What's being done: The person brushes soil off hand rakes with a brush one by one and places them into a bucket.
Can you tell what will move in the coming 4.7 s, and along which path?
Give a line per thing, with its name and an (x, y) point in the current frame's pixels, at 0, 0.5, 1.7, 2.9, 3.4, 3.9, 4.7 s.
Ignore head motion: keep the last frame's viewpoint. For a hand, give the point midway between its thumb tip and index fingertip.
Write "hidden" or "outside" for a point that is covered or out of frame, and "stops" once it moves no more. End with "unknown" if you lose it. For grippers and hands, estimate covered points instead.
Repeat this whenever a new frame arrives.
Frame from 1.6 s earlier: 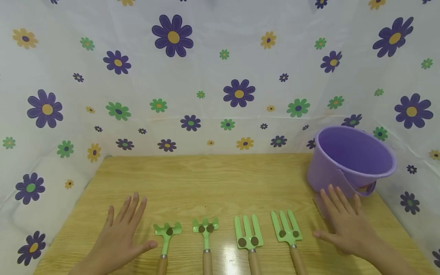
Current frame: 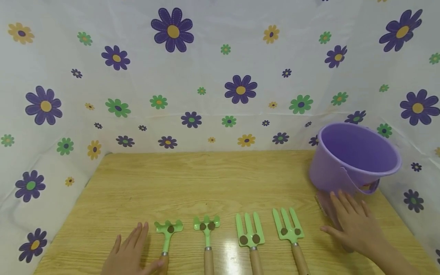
green hand rake with wooden handle: (166, 249) (166, 249) (166, 249) (157, 241) (158, 239) (160, 232) (162, 220)
mauve cleaning brush: (331, 214) (331, 214) (333, 217) (336, 216) (336, 215) (335, 209) (335, 204)
small brown soil clump: (171, 228) (171, 228) (171, 228) (171, 225) (173, 225) (175, 218) (179, 206)
left hand: (155, 233) (156, 238) (164, 258) (152, 247) (152, 246) (154, 240) (153, 228)
right hand: (312, 205) (315, 206) (319, 216) (325, 217) (326, 216) (322, 211) (323, 208)

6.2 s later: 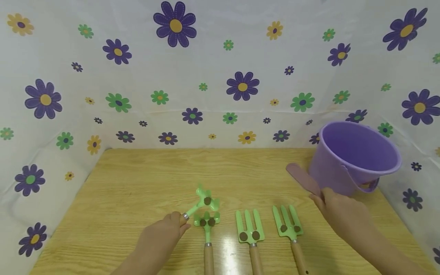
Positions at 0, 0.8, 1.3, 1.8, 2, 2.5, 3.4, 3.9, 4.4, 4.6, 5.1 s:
green hand rake with wooden handle: (189, 213) (215, 212) (231, 209) (238, 203) (238, 202) (237, 201) (233, 198) (230, 197) (229, 194) (229, 193) (225, 189)
mauve cleaning brush: (316, 190) (293, 189) (274, 197) (263, 205) (262, 206) (260, 205) (262, 198) (262, 198) (262, 197) (262, 196) (268, 191)
small brown soil clump: (208, 201) (233, 201) (248, 199) (253, 192) (255, 190) (254, 189) hidden hidden hidden hidden (241, 185)
left hand: (180, 219) (202, 217) (216, 216) (223, 212) (222, 209) (223, 208) (218, 205) (215, 203) (214, 201) (214, 201) (212, 197)
right hand: (305, 197) (285, 197) (267, 203) (256, 210) (254, 211) (253, 209) (258, 201) (259, 201) (263, 195) (263, 191) (268, 189)

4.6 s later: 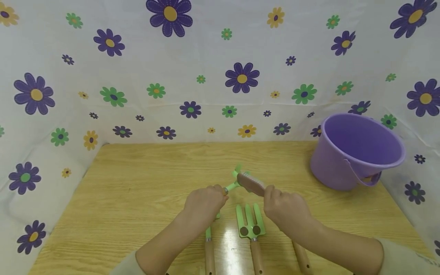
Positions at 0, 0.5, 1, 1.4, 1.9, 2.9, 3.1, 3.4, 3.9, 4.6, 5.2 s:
mauve cleaning brush: (263, 191) (269, 187) (271, 183) (261, 185) (253, 190) (258, 187) (260, 185) (261, 186) (263, 192) (269, 190) (277, 182)
small brown soil clump: hidden (241, 180) (243, 177) (247, 176) (253, 176) hidden hidden hidden hidden (244, 183) (241, 180)
right hand: (264, 187) (269, 185) (272, 180) (260, 192) (249, 197) (254, 194) (256, 191) (258, 189) (262, 190) (268, 185) (276, 178)

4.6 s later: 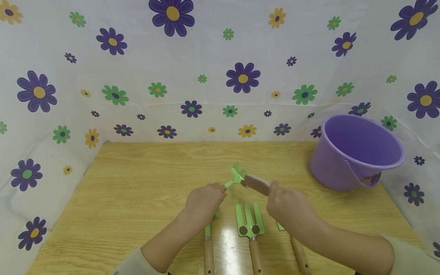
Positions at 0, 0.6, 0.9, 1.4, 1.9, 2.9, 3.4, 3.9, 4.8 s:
mauve cleaning brush: (269, 189) (277, 181) (271, 180) (263, 183) (251, 190) (256, 184) (259, 186) (265, 185) (265, 181)
right hand: (267, 185) (275, 178) (269, 181) (258, 191) (247, 196) (253, 189) (254, 185) (263, 181) (260, 186)

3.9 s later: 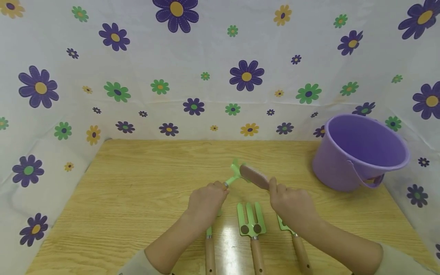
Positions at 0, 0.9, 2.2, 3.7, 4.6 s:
mauve cleaning brush: (267, 185) (268, 181) (253, 190) (260, 183) (263, 170)
right hand: (266, 180) (263, 185) (247, 197) (256, 182) (259, 167)

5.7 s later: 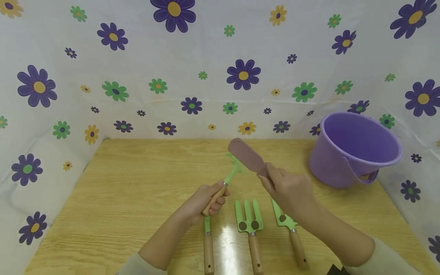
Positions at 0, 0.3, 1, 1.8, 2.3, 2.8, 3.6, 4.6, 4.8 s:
green hand rake with wooden handle: (227, 180) (227, 180) (230, 181) (233, 181) (233, 184) (233, 186) (231, 187) stops
mauve cleaning brush: (262, 169) (260, 173) (251, 184) (255, 183) (263, 174) (265, 171) (265, 173) (267, 175) (271, 170)
right hand: (254, 170) (252, 175) (246, 190) (249, 190) (257, 183) (255, 179) (257, 181) (257, 181) (261, 177)

